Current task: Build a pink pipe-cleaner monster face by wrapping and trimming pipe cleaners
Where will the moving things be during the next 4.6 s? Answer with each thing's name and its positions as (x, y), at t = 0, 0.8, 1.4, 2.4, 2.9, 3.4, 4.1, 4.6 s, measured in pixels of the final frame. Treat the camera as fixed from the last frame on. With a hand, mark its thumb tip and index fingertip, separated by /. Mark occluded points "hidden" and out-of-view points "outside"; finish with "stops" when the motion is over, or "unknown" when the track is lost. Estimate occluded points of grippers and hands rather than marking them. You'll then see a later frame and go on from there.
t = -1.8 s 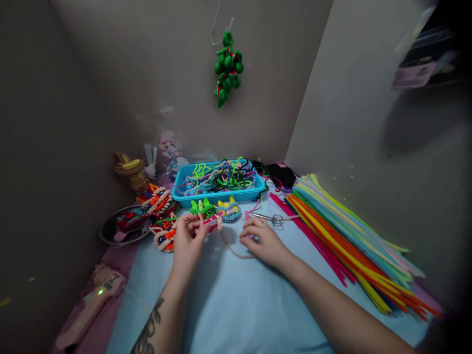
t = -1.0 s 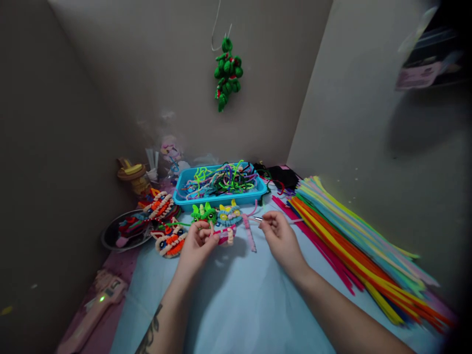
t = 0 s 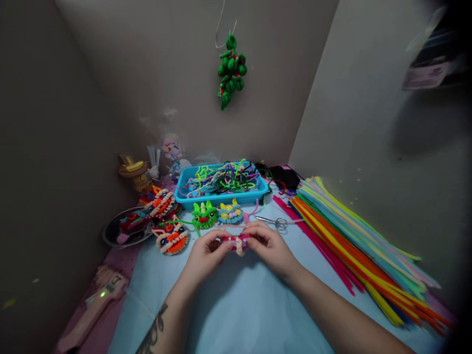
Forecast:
pink pipe-cleaner monster face: (236, 243) (224, 235) (222, 232) (226, 229) (227, 230) (228, 227) stops
peach pipe cleaner: (243, 235) (258, 244) (249, 235) (239, 248) (240, 249) (237, 239) (235, 244) (234, 244)
left hand: (234, 242)/(232, 238) (225, 237)/(222, 223) (225, 233)/(222, 231) (227, 238)/(229, 233) (228, 241)/(233, 234) (228, 241)/(234, 232) (226, 238)/(230, 231) (226, 239)/(229, 232)
right hand: (246, 237)/(241, 237) (254, 226)/(253, 225) (254, 236)/(252, 243) (239, 248)/(236, 251) (239, 250)/(234, 241) (235, 249)/(231, 234) (233, 249)/(230, 236) (233, 249)/(227, 238)

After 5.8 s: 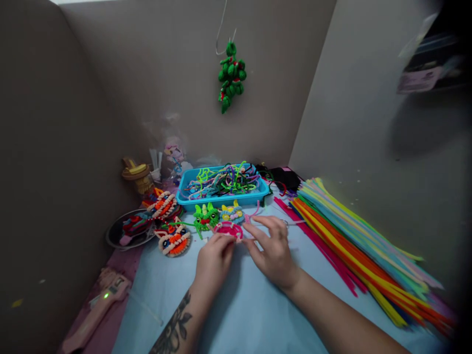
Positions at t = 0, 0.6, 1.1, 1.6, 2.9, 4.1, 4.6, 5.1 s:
pink pipe-cleaner monster face: (228, 231) (230, 231) (236, 235) (237, 237) (231, 231) (238, 243) (242, 246) (234, 242)
peach pipe cleaner: (249, 239) (260, 233) (277, 270) (277, 275) (279, 254) (277, 239) (273, 226) (269, 224)
left hand: (232, 243)/(238, 240) (231, 242)/(237, 238) (236, 243)/(237, 240) (241, 245)/(239, 240) (233, 246)/(239, 246) (242, 252)/(245, 255) (242, 255)/(245, 258) (232, 247)/(226, 222)
right hand: (251, 240)/(244, 231) (241, 239)/(239, 230) (243, 243)/(239, 247) (242, 246)/(237, 249) (242, 242)/(238, 245) (242, 236)/(242, 243) (245, 235)/(249, 240) (239, 244)/(240, 249)

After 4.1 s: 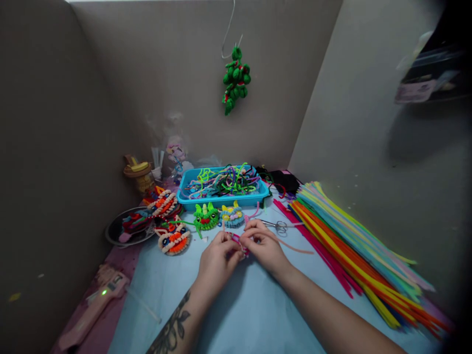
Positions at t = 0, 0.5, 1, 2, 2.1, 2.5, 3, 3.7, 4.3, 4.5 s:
pink pipe-cleaner monster face: (237, 243) (242, 246) (234, 242) (235, 243) (234, 242) (233, 246) (242, 247) (237, 244) (226, 239) (226, 239)
peach pipe cleaner: (277, 239) (273, 227) (269, 224) (264, 208) (265, 211) (263, 215) (272, 224) (254, 212) (244, 208) (244, 207)
small metal scissors: (274, 225) (274, 225) (274, 225) (274, 225) (274, 225) (274, 225) (274, 225) (274, 227) (253, 235) (246, 250)
left hand: (241, 252)/(244, 255) (241, 254)/(244, 258) (232, 246)/(226, 222) (229, 237)/(225, 223) (235, 244)/(228, 223) (238, 249)/(230, 224) (242, 250)/(243, 245) (235, 243)/(237, 253) (224, 237)/(227, 247) (224, 238)/(227, 242)
right hand: (242, 236)/(241, 242) (245, 234)/(249, 240) (239, 244)/(240, 249) (244, 239)/(246, 246) (243, 240)/(245, 246) (240, 243)/(239, 244) (242, 235)/(243, 239) (283, 228)/(280, 229) (255, 246)/(260, 242) (251, 267)/(253, 253)

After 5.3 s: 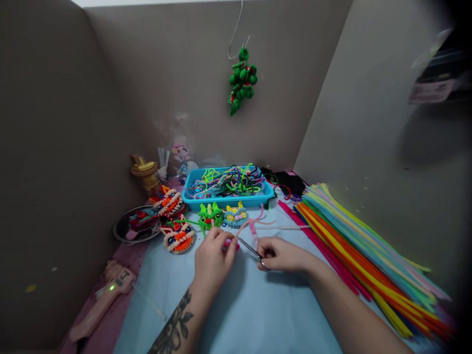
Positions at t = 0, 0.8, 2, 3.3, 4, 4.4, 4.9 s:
pink pipe-cleaner monster face: (231, 244) (238, 252) (234, 250) (234, 249) (231, 250) (239, 268) (240, 274)
peach pipe cleaner: (255, 221) (270, 234) (258, 235) (251, 239) (255, 239) (275, 256) (275, 252)
small metal scissors: (254, 253) (260, 264) (258, 261) (255, 260) (257, 265) (259, 276) (261, 283)
left hand: (234, 239)/(235, 239) (239, 244)/(239, 246) (233, 241)/(236, 245) (232, 240)/(233, 245) (235, 242)/(233, 229) (245, 258)/(250, 252) (248, 274)/(249, 269)
right hand: (259, 268)/(265, 262) (267, 282)/(263, 273) (262, 280)/(265, 275) (258, 278)/(262, 277) (264, 283)/(261, 283) (269, 300)/(264, 294) (273, 309)/(267, 303)

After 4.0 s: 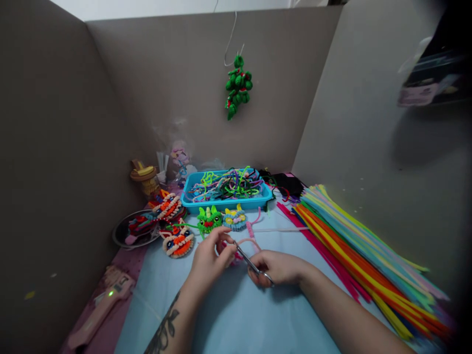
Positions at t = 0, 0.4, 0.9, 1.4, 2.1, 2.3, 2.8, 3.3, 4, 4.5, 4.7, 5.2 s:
pink pipe-cleaner monster face: (229, 253) (237, 271) (238, 277) (242, 283) (247, 279) (241, 273) (236, 268) (241, 270) (234, 262) (237, 262) (236, 261) (242, 243)
peach pipe cleaner: (252, 242) (272, 258) (272, 254) (272, 255) (271, 253) (265, 246) (257, 226) (267, 232) (246, 240) (261, 258) (262, 262) (264, 264)
small metal scissors: (254, 267) (257, 278) (259, 285) (260, 284) (262, 277) (274, 277) (271, 235) stops
left hand: (233, 245)/(231, 231) (242, 261)/(247, 255) (246, 276)/(246, 271) (248, 282)/(246, 270) (253, 287)/(254, 274) (247, 274)/(245, 257) (239, 257)/(236, 242) (247, 263)/(245, 253) (234, 245)/(228, 233) (232, 241)/(230, 237) (231, 240)/(230, 226) (236, 252)/(239, 234)
right hand: (262, 285)/(259, 286) (268, 303)/(263, 296) (272, 312)/(266, 306) (272, 310)/(266, 304) (270, 307)/(271, 294) (281, 308)/(266, 295) (275, 235)/(278, 240) (250, 247)/(243, 232) (242, 270)/(237, 244) (244, 265)/(249, 258) (244, 264)/(249, 258) (249, 248)/(252, 247)

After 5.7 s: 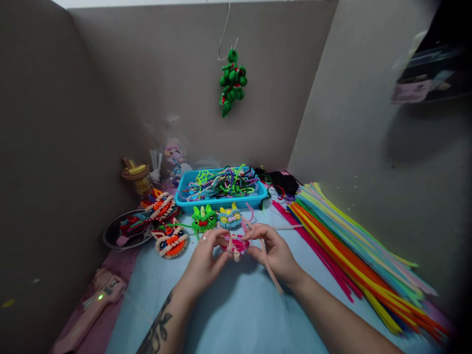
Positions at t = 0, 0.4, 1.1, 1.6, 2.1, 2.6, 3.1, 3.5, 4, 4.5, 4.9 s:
peach pipe cleaner: (265, 258) (274, 239) (276, 244) (276, 240) (279, 243) (275, 252) (274, 252) (271, 245) (274, 242) (257, 248) (258, 246)
left hand: (229, 252)/(228, 234) (228, 252)/(228, 232) (231, 253)/(235, 233) (230, 247)/(221, 225) (221, 239)/(211, 217) (230, 251)/(237, 243) (225, 247)/(229, 250) (216, 235)/(222, 231) (228, 245)/(230, 243) (232, 248)/(234, 253) (233, 249)/(234, 255)
right hand: (246, 248)/(249, 241) (259, 226)/(270, 227) (249, 234)/(256, 236) (252, 235)/(252, 229) (249, 244)/(256, 239) (246, 249)/(250, 245) (245, 251)/(247, 246) (245, 244)/(249, 241) (252, 246)/(255, 241) (242, 252)/(239, 235) (238, 252)/(239, 238)

